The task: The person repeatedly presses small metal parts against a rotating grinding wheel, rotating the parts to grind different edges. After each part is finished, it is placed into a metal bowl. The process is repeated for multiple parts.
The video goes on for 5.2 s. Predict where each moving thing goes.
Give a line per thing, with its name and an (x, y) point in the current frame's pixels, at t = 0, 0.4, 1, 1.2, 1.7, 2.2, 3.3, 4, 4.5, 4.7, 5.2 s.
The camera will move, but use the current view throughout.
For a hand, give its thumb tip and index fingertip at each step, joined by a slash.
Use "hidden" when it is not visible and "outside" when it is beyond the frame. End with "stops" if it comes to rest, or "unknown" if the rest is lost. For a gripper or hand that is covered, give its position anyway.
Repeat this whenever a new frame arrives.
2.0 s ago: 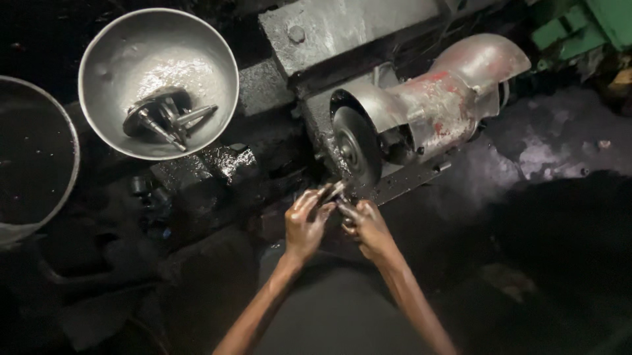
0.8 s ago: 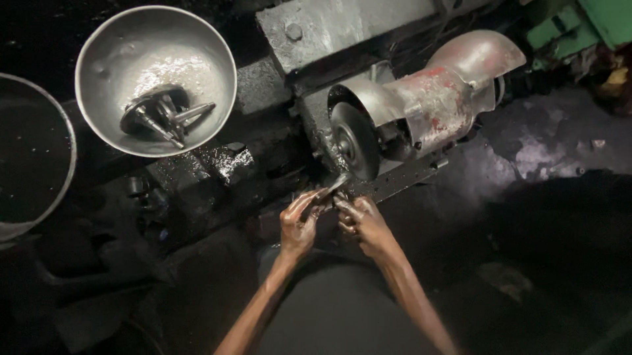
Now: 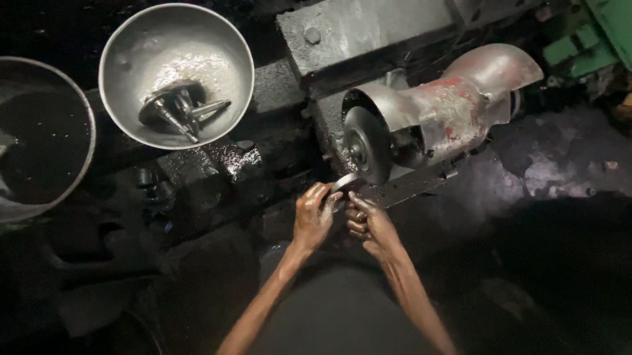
round flanged metal part with shaft: (343, 187) (340, 184) (341, 181) (352, 180) (346, 188) (370, 209) (377, 188) (389, 185) (390, 181) (390, 184) (380, 192)
left hand: (334, 197)/(330, 188) (329, 197)/(327, 183) (335, 190)/(329, 179) (353, 179)/(344, 170) (339, 195)/(338, 188) (348, 207)/(348, 203) (364, 188)/(369, 180) (355, 181)/(370, 185) (353, 175)/(372, 182) (358, 171)/(369, 180) (359, 191)/(366, 191)
right hand: (353, 194)/(358, 206) (349, 194)/(353, 205) (348, 192)/(356, 207) (354, 195)/(355, 204) (360, 190)/(369, 204) (374, 223)/(368, 226) (377, 197)/(389, 178) (378, 192)/(379, 184) (377, 189)/(377, 181) (380, 187)/(381, 180) (371, 202)/(376, 192)

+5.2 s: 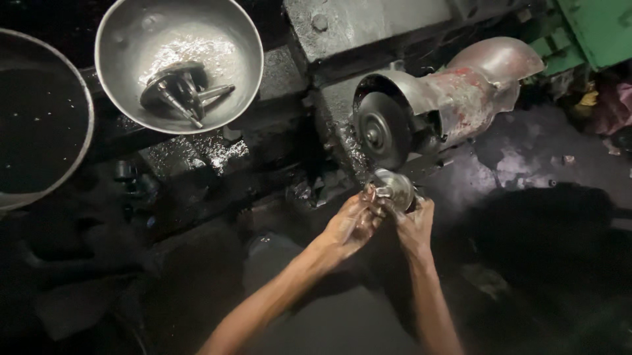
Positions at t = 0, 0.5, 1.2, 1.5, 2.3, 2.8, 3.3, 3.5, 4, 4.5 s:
round flanged metal part with shaft: (392, 190) (412, 181) (400, 180) (390, 184) (394, 184) (403, 182) (409, 178) (411, 179) (413, 176) (399, 181)
left hand: (372, 190)/(378, 190) (379, 178)/(386, 182) (367, 169)/(388, 178) (374, 180)/(385, 183) (376, 181)/(393, 182) (390, 180)/(396, 173) (375, 173)/(395, 178) (374, 171)/(400, 181) (376, 168)/(401, 177) (369, 171)/(387, 179)
right hand: (382, 201)/(386, 190) (399, 187)/(403, 180) (389, 184)/(396, 174) (387, 193)/(392, 179) (398, 193)/(395, 188) (422, 188)/(417, 176) (410, 187)/(406, 182) (408, 186)/(409, 175) (412, 181)/(410, 175) (405, 186)/(401, 187)

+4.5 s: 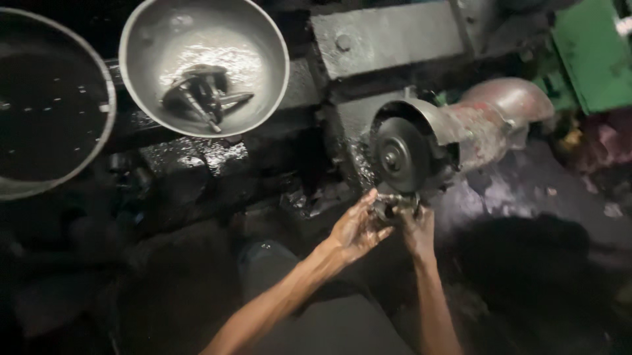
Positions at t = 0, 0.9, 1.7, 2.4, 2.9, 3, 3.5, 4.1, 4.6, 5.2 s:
round flanged metal part with shaft: (397, 202) (388, 203) (395, 200) (411, 205) (406, 204) (396, 210) (406, 209) (392, 205) (400, 205) (401, 208)
left hand: (371, 190)/(387, 200) (375, 200)/(386, 202) (386, 196)/(397, 197) (376, 197)/(411, 209) (375, 193)/(397, 207) (372, 200)/(389, 210) (384, 206)/(391, 208) (374, 201)/(383, 205) (384, 201)/(394, 207) (368, 199)/(400, 208)
right hand: (401, 207)/(396, 208) (398, 215)/(398, 199) (406, 213)/(405, 199) (407, 213)/(406, 204) (400, 215)/(398, 206) (395, 223)/(393, 211) (399, 223)/(416, 197) (396, 213)/(395, 196) (408, 216)/(410, 195) (396, 213)/(401, 209)

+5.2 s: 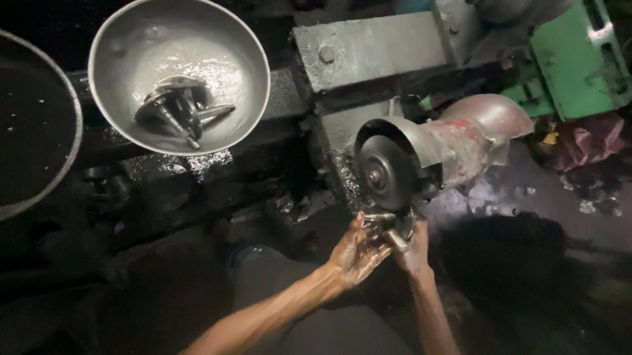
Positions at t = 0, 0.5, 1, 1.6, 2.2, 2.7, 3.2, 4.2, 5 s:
round flanged metal part with shaft: (390, 222) (396, 222) (386, 219) (396, 223) (379, 213) (375, 224) (383, 218) (375, 225) (363, 220)
left hand: (356, 214)/(388, 221) (362, 213)/(398, 228) (357, 208)/(387, 223) (375, 218)/(387, 219) (363, 212)/(376, 212) (366, 218)/(373, 222) (351, 206)/(375, 209) (353, 210)/(368, 217) (342, 204)/(361, 212)
right hand: (385, 226)/(389, 222) (392, 230)/(400, 216) (389, 226)/(395, 209) (396, 234)/(401, 215) (387, 226)/(386, 214) (389, 231)/(386, 212) (388, 222)/(392, 207) (370, 237)/(370, 231) (360, 226)/(363, 231)

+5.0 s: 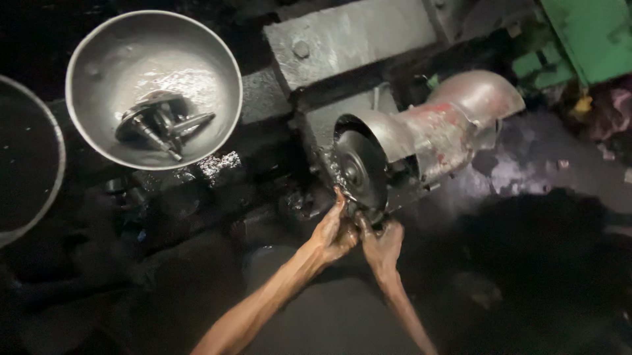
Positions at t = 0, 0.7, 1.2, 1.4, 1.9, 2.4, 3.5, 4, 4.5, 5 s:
round flanged metal part with shaft: (362, 211) (355, 210) (371, 220) (371, 230) (359, 212) (372, 229) (359, 216) (360, 207) (254, 192) (161, 116)
left hand: (339, 196)/(359, 202) (324, 194)/(346, 203) (344, 202)/(358, 211) (342, 209)/(363, 213) (335, 194)/(356, 201) (348, 210)/(361, 215) (336, 197)/(349, 207) (334, 188)/(353, 199) (238, 192)/(238, 186) (174, 141)/(165, 121)
right hand: (359, 217)/(363, 222) (352, 218)/(355, 225) (367, 230)/(367, 232) (369, 237)/(371, 235) (360, 216)/(362, 210) (373, 233)/(367, 232) (358, 226)/(363, 216) (356, 217)/(353, 218) (321, 231)/(319, 225) (299, 237)/(300, 232)

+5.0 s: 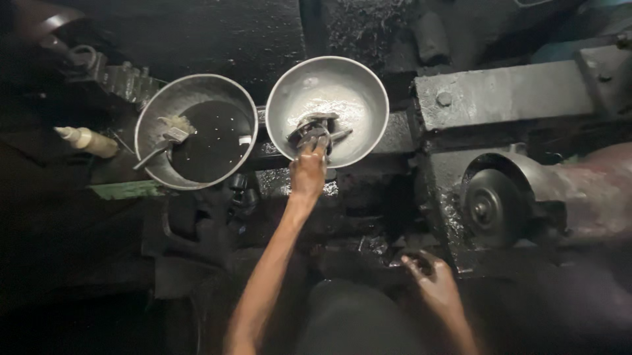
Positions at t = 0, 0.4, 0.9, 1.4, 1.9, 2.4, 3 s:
dark-handled brush with pale bristles: (166, 141) (166, 141) (166, 141) (197, 138) (194, 128) (216, 127) (209, 132)
left hand: (323, 154)/(321, 138) (276, 166)/(271, 157) (215, 130)/(189, 125) (235, 155)/(222, 136) (221, 142)/(197, 131) (247, 147)/(239, 132) (239, 151)/(228, 149)
right hand: (404, 261)/(404, 258) (397, 270)/(397, 265) (397, 276)/(394, 266) (392, 277)/(398, 269) (399, 287)/(408, 275) (394, 285)/(404, 274) (395, 282)/(404, 271)

